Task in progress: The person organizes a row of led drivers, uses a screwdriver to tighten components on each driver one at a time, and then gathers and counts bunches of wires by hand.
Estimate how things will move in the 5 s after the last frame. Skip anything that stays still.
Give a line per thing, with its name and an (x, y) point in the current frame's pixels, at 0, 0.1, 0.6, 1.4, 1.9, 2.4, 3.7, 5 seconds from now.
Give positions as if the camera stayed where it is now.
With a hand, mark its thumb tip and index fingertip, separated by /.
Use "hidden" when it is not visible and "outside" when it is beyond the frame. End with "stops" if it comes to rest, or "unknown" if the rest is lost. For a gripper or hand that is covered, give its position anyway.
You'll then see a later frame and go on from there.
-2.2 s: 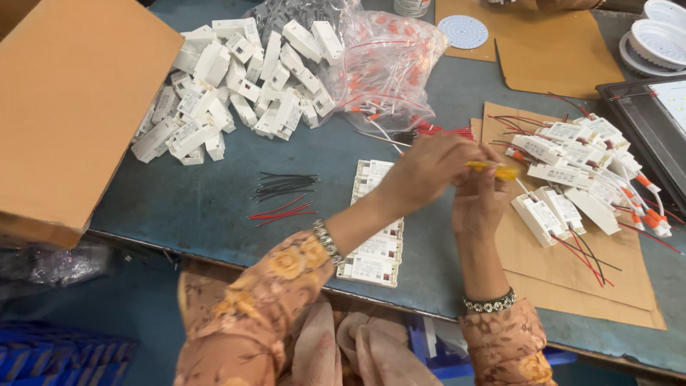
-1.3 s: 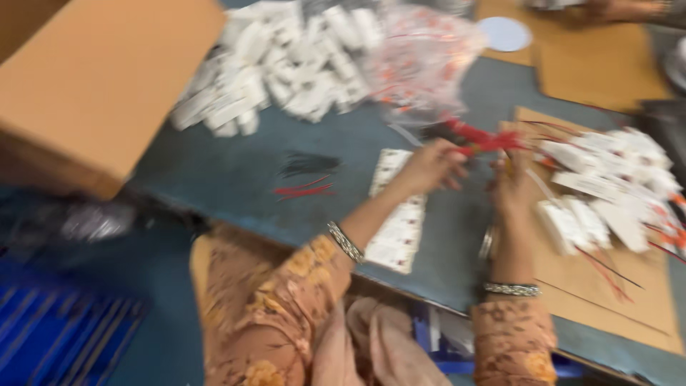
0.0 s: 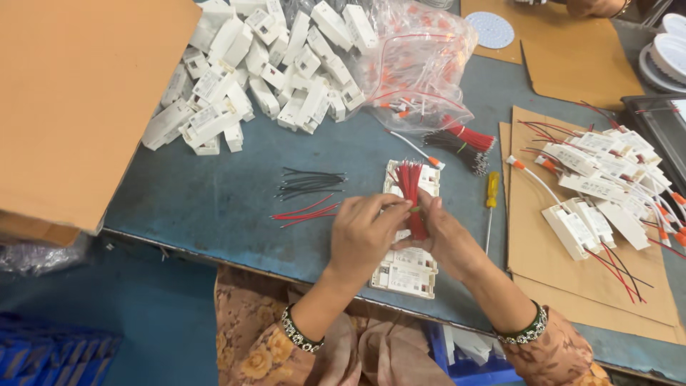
bundle of red wires: (413, 200) (412, 198) (413, 208) (441, 199) (496, 179) (512, 180) (463, 196) (367, 210)
green rubber band: (414, 209) (412, 206) (409, 221) (422, 241) (404, 229) hidden hidden (470, 191)
left hand: (405, 219)/(408, 203) (400, 214)/(402, 205) (403, 217)/(400, 212) (420, 247)/(419, 235) (413, 233)/(405, 229) (456, 158)/(448, 146) (460, 230)/(451, 207) (366, 231)/(365, 223)
right hand: (440, 199)/(404, 188) (443, 197)/(399, 182) (414, 193)/(398, 196) (445, 177)/(443, 191) (515, 154)/(506, 164) (532, 159)/(520, 165) (482, 166)/(460, 185) (531, 196)/(507, 172)

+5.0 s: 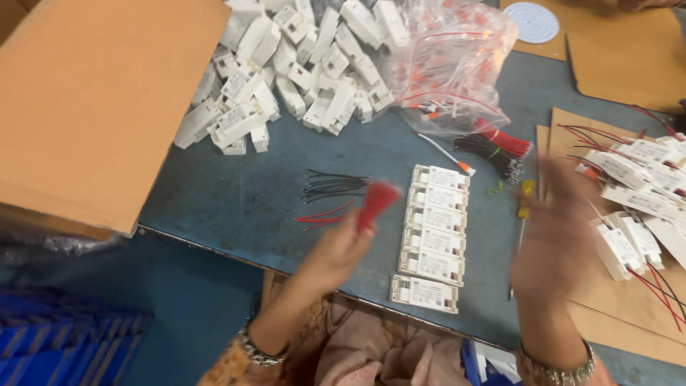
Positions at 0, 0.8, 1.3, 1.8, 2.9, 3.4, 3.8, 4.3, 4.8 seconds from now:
bundle of red wires: (372, 209) (333, 217) (334, 215) (333, 212) (329, 220) stops
small bunch of black wires: (336, 186) (336, 186) (336, 186) (336, 186) (336, 186) (332, 180) (334, 180) (343, 191) (333, 166)
left hand: (370, 231)/(370, 222) (316, 222)/(317, 212) (336, 241)/(330, 197) (331, 228)/(334, 212) (328, 214)/(326, 209) (325, 195)/(327, 189) (323, 196)/(324, 187) (334, 185)/(336, 183) (328, 174)/(321, 165)
right hand: (549, 208)/(526, 179) (516, 315)/(530, 282) (517, 272)/(541, 250) (516, 271)/(534, 255) (515, 271)/(526, 264) (516, 272)/(526, 264) (516, 271)/(525, 260) stops

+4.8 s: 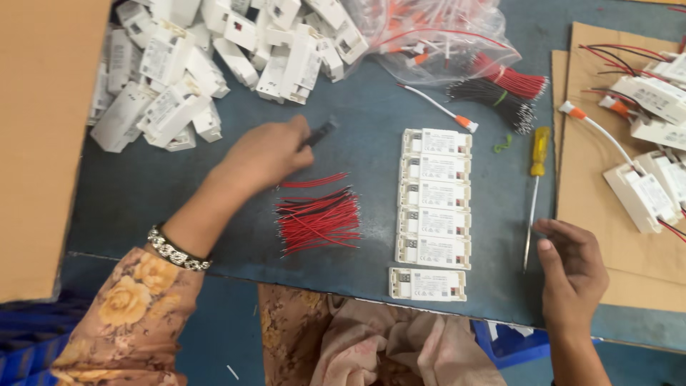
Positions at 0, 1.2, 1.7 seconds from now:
yellow-handled screwdriver: (535, 190) (612, 203) (539, 327)
small bunch of black wires: (313, 137) (351, 259) (358, 293)
left hand: (307, 153)/(297, 141) (365, 271)/(353, 259) (367, 302)/(359, 286)
right hand: (544, 243)/(554, 226) outside/(670, 170) outside/(620, 352)

